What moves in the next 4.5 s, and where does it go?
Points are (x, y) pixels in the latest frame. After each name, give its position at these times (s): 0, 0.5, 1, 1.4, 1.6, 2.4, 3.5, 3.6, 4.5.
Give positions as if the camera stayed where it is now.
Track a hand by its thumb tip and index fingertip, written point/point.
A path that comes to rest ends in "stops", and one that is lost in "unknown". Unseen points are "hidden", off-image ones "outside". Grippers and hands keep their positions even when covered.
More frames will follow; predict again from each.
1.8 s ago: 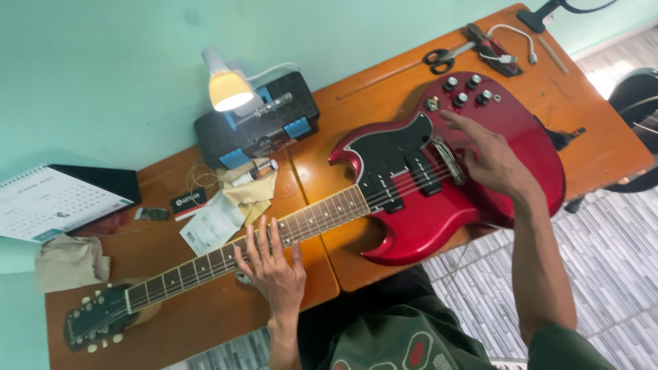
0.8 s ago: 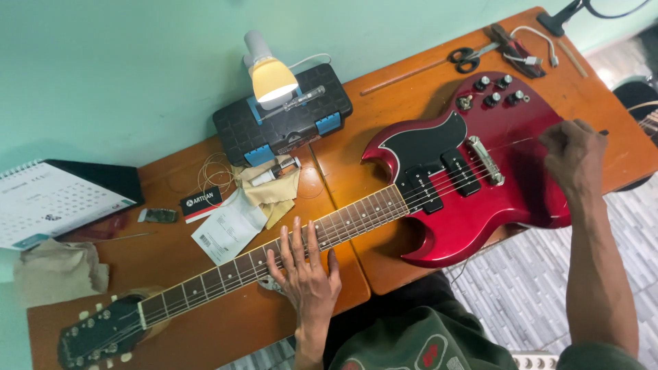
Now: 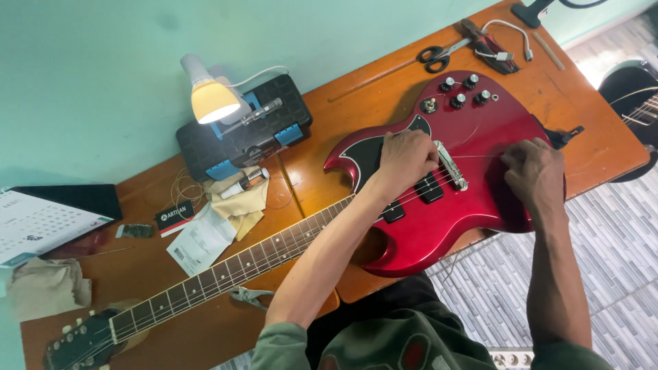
thin metal guitar string: (471, 156) (477, 156) (482, 205) (450, 199) (310, 248) outside (72, 341) (56, 353) (77, 336)
left hand: (437, 162)/(433, 163) (434, 151)/(425, 146) (525, 301)/(550, 257) (441, 343)/(444, 357) (276, 293)/(288, 301) outside (39, 368)/(51, 361) (39, 363)/(64, 355) (66, 341)/(66, 334)
right hand: (511, 159)/(507, 157) (525, 160)/(523, 157) (575, 209)/(551, 201) (473, 199)/(471, 192) (332, 233)/(332, 228) outside (62, 337)/(59, 337) (55, 346)/(49, 349) (80, 339)/(76, 341)

